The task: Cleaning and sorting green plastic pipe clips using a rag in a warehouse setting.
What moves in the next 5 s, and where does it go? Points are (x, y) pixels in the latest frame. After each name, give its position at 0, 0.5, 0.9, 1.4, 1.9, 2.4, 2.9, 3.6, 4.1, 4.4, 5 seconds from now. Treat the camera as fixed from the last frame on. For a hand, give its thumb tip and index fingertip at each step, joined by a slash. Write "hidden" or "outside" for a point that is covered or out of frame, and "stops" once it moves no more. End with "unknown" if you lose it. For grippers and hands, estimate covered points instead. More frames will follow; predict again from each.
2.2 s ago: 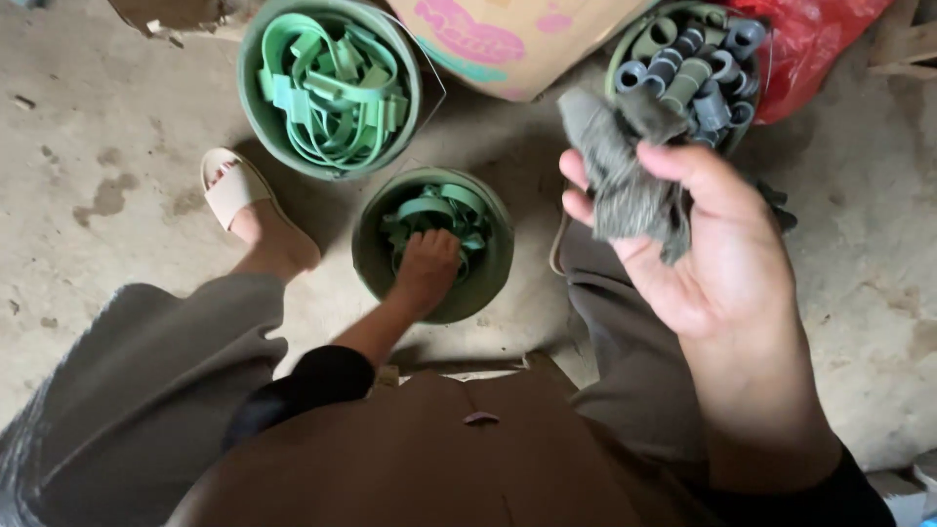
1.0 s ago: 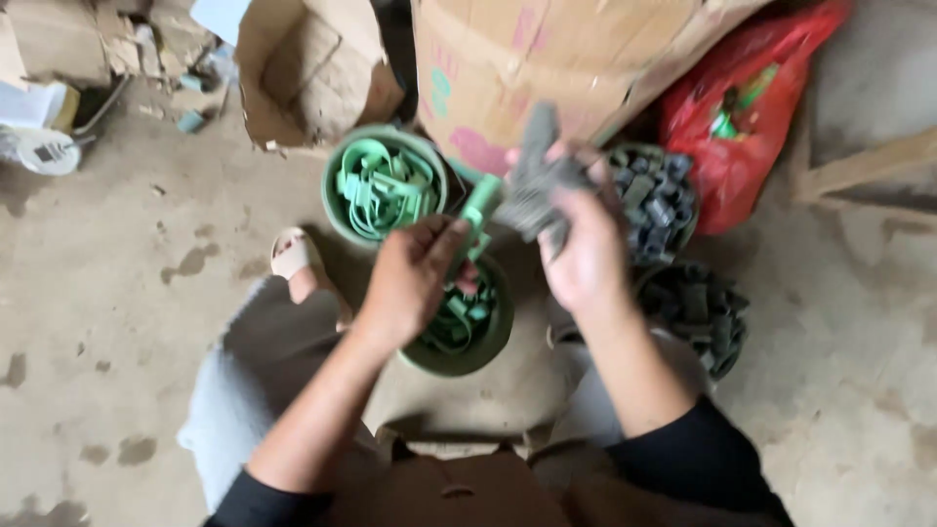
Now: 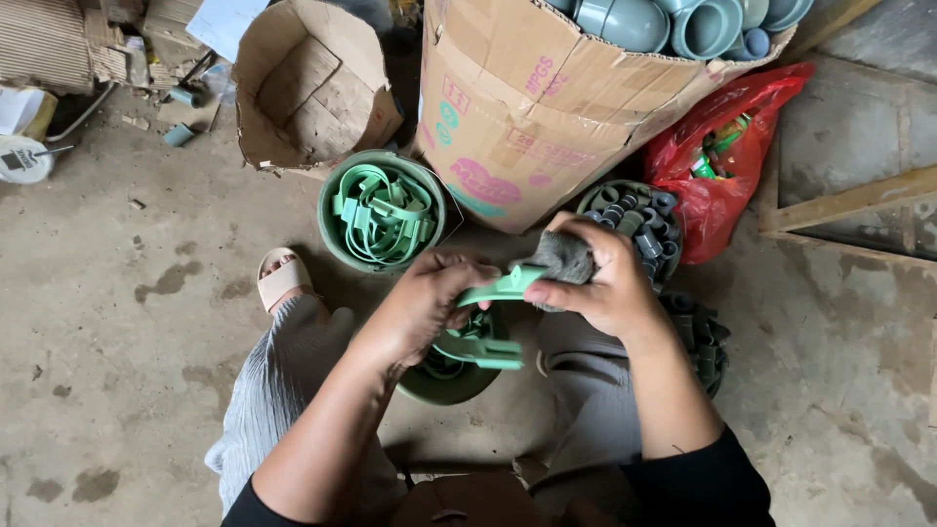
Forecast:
grey rag: (564, 263) (574, 234) (565, 229) (585, 230) (526, 259) (513, 289) (552, 293) (548, 293) (547, 304) (552, 296) (547, 257)
green plastic pipe clip: (471, 315) (482, 306) (505, 266) (526, 255) (513, 242) (443, 236) (505, 274) (499, 273) (505, 264) (522, 260) (485, 227)
left hand: (494, 275)/(494, 294) (501, 257)/(500, 282) (500, 247)/(498, 279) (515, 255)/(519, 281) (477, 232)/(512, 238) (418, 194)/(438, 190) (426, 183)/(401, 200) (453, 195)/(462, 243) (471, 205)/(480, 235) (499, 221)/(501, 234) (473, 216)/(452, 243)
right hand: (526, 297)/(537, 262) (531, 242)/(558, 239) (517, 252)/(538, 213) (582, 191)/(582, 202) (525, 252)/(505, 223) (507, 276)/(495, 264) (517, 282)/(513, 264) (517, 312)/(519, 308) (508, 314)/(513, 309) (539, 253)/(540, 285) (513, 273)/(513, 238)

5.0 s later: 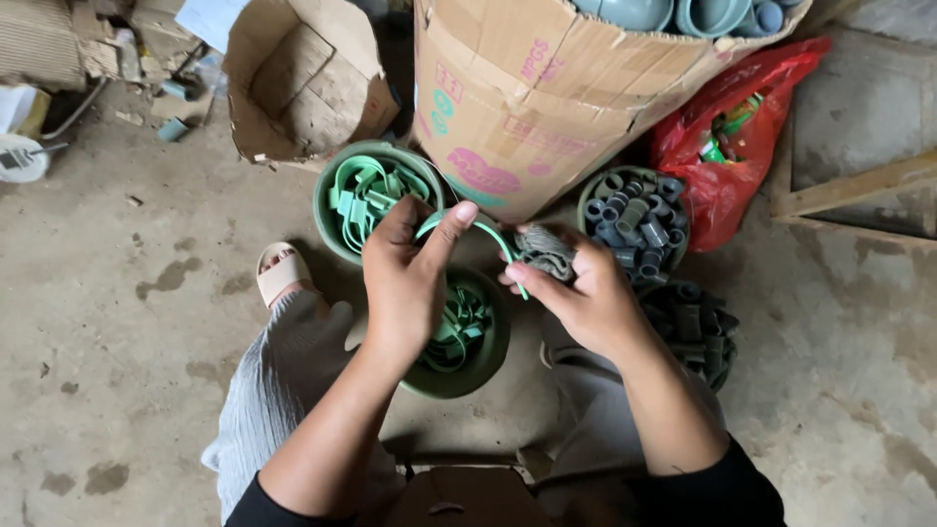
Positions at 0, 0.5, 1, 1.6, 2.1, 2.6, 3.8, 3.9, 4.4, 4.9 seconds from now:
grey rag: (545, 255) (577, 236) (605, 225) (534, 245) (500, 263) (472, 335) (600, 267) (596, 270) (599, 259) (609, 240)
green plastic pipe clip: (480, 224) (461, 239) (508, 313) (488, 319) (479, 311) (465, 312) (349, 276) (361, 265) (387, 234) (387, 234)
left hand: (467, 213)/(446, 241) (448, 193)/(456, 244) (525, 252)/(537, 257) (490, 230)/(520, 234) (480, 213)/(515, 279) (477, 221)/(507, 218) (359, 235)/(351, 251) (359, 222)/(353, 242) (380, 265)/(346, 243) (458, 262)/(457, 261)
right hand: (510, 271)/(510, 235) (534, 261)/(541, 203) (566, 220)/(565, 213) (547, 232)/(513, 205) (532, 261)/(499, 242) (476, 322)/(450, 315) (595, 244)/(588, 224) (592, 247)/(585, 227) (593, 240)/(594, 217) (611, 209)/(608, 200)

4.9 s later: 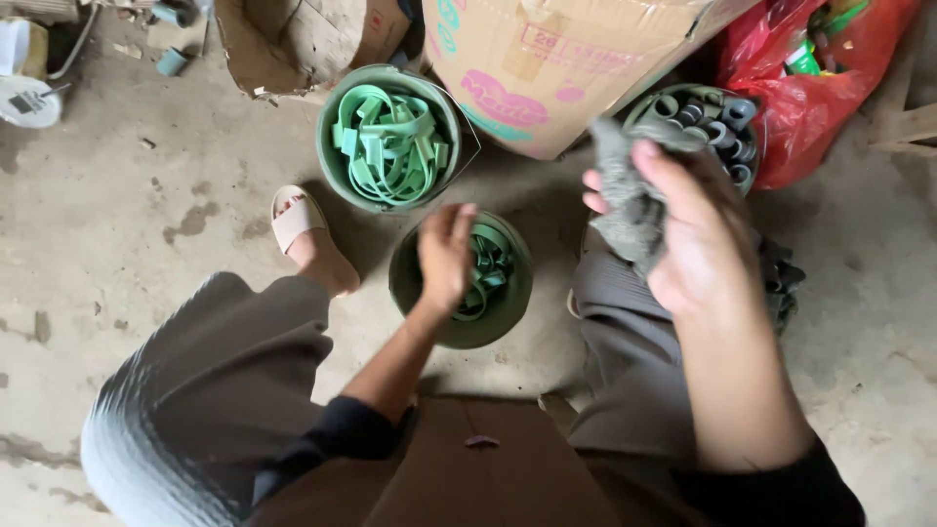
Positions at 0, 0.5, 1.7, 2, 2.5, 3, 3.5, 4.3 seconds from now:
grey rag: (632, 190) (532, 223) (571, 236) (630, 202) (680, 196) (627, 159) (465, 180) (511, 153)
green plastic pipe clip: hidden hidden hidden hidden (473, 279) (501, 243) (487, 174) (455, 195)
left hand: (463, 207)/(464, 205) (513, 255)/(500, 221) (529, 258)/(537, 230) (480, 218)/(485, 224) (488, 304)/(479, 303) (497, 229)/(510, 234) (416, 209)/(463, 227) (427, 163)/(440, 218)
right hand: (637, 149)/(635, 135) (597, 169)/(586, 167) (564, 210)/(561, 191) (637, 162)/(640, 153) (723, 138)/(674, 141) (646, 145)/(650, 128) (486, 227)/(461, 193) (521, 200)/(503, 166)

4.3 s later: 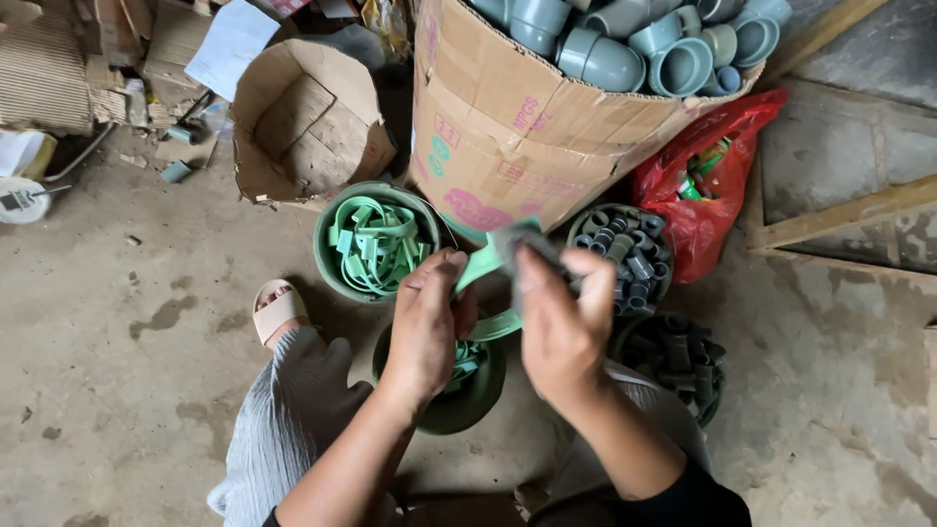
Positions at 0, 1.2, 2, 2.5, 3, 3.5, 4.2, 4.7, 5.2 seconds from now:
grey rag: (524, 249) (581, 271) (499, 258) (482, 280) (509, 288) (539, 314) (504, 344) (542, 341) (533, 341)
green plastic pipe clip: (480, 278) (533, 305) (496, 234) (461, 240) (450, 247) (488, 262) (472, 315) (517, 331) (493, 313)
left hand: (460, 256)/(468, 295) (509, 296)/(506, 330) (480, 266)/(501, 279) (430, 244)/(475, 231) (431, 235)/(452, 220) (459, 235)/(435, 214) (449, 248)/(462, 269) (506, 267)/(506, 301) (440, 218)/(489, 252)
right hand: (531, 280)/(520, 257) (605, 236)/(572, 260) (514, 287)/(500, 249) (485, 307)/(456, 285) (516, 296)/(516, 253) (509, 311)/(510, 292) (471, 374)/(487, 328) (507, 348)/(507, 328) (511, 334)/(504, 329)

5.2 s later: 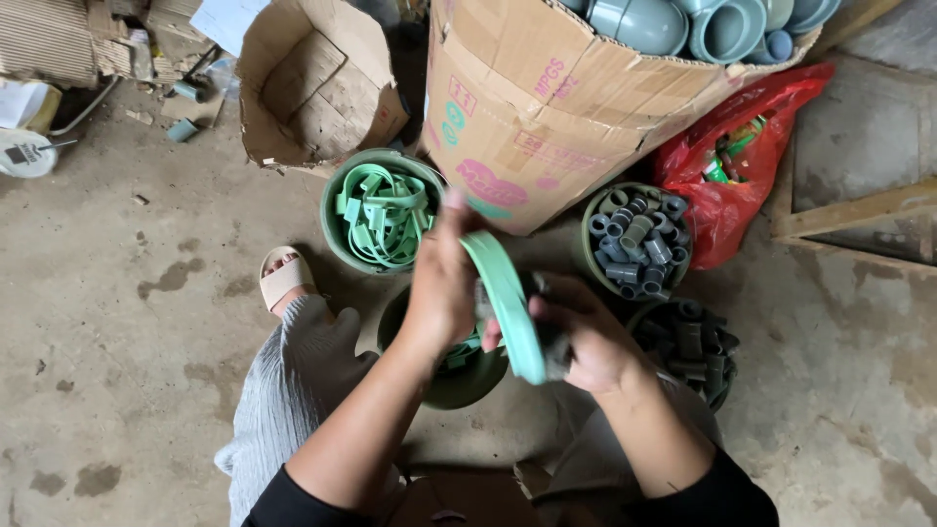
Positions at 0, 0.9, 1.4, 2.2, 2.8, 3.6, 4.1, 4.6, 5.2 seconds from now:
grey rag: (545, 325) (565, 270) (562, 266) (558, 258) (509, 254) (496, 329) (512, 388) (566, 308) (561, 300)
green plastic pipe clip: (502, 293) (458, 226) (480, 263) (495, 282) (471, 287) (468, 326) (420, 313) (361, 280) (387, 228)
left hand: (450, 187)/(500, 227) (399, 198)/(433, 241) (444, 224)/(474, 260) (498, 221)/(519, 228) (485, 231)/(500, 235) (477, 231)/(502, 221) (420, 214)/(440, 205) (328, 242)/(333, 246) (410, 272)/(398, 271)
right hand: (521, 317)/(513, 310) (536, 273)/(554, 264) (536, 281)/(559, 228) (533, 274)/(554, 230) (501, 288)/(478, 250) (503, 335)/(466, 334) (523, 381)/(482, 394) (563, 298)/(536, 275) (562, 293)/(537, 268)

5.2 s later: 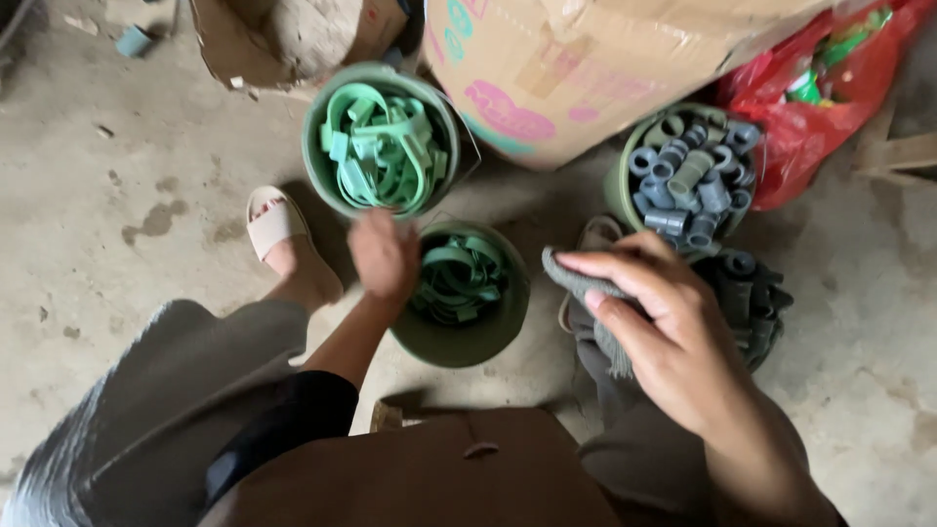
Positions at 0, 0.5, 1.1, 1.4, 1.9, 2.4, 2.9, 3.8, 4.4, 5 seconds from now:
grey rag: (593, 300) (612, 291) (679, 225) (662, 272) (628, 259) (658, 301) (570, 250) (573, 255) (539, 252) (507, 304)
green plastic pipe clip: hidden hidden (520, 259) (504, 224) (526, 364) (578, 383) (471, 214) (526, 242) (509, 259) (504, 223)
left hand: (409, 222)/(396, 220) (449, 263)/(447, 243) (494, 239)/(489, 271) (442, 204)/(433, 265) (575, 323)/(551, 366) (596, 366)/(574, 404) (552, 274)/(528, 264) (519, 236)/(549, 208) (478, 224)/(539, 247) (495, 226)/(509, 189)
right hand: (595, 290)/(563, 254) (613, 284)/(586, 245) (700, 205)/(698, 167) (694, 235)/(677, 208) (594, 279)/(608, 227) (688, 210)/(616, 305) (578, 277)/(569, 226) (566, 289)/(574, 218) (545, 292)/(527, 240) (508, 324)/(491, 295)

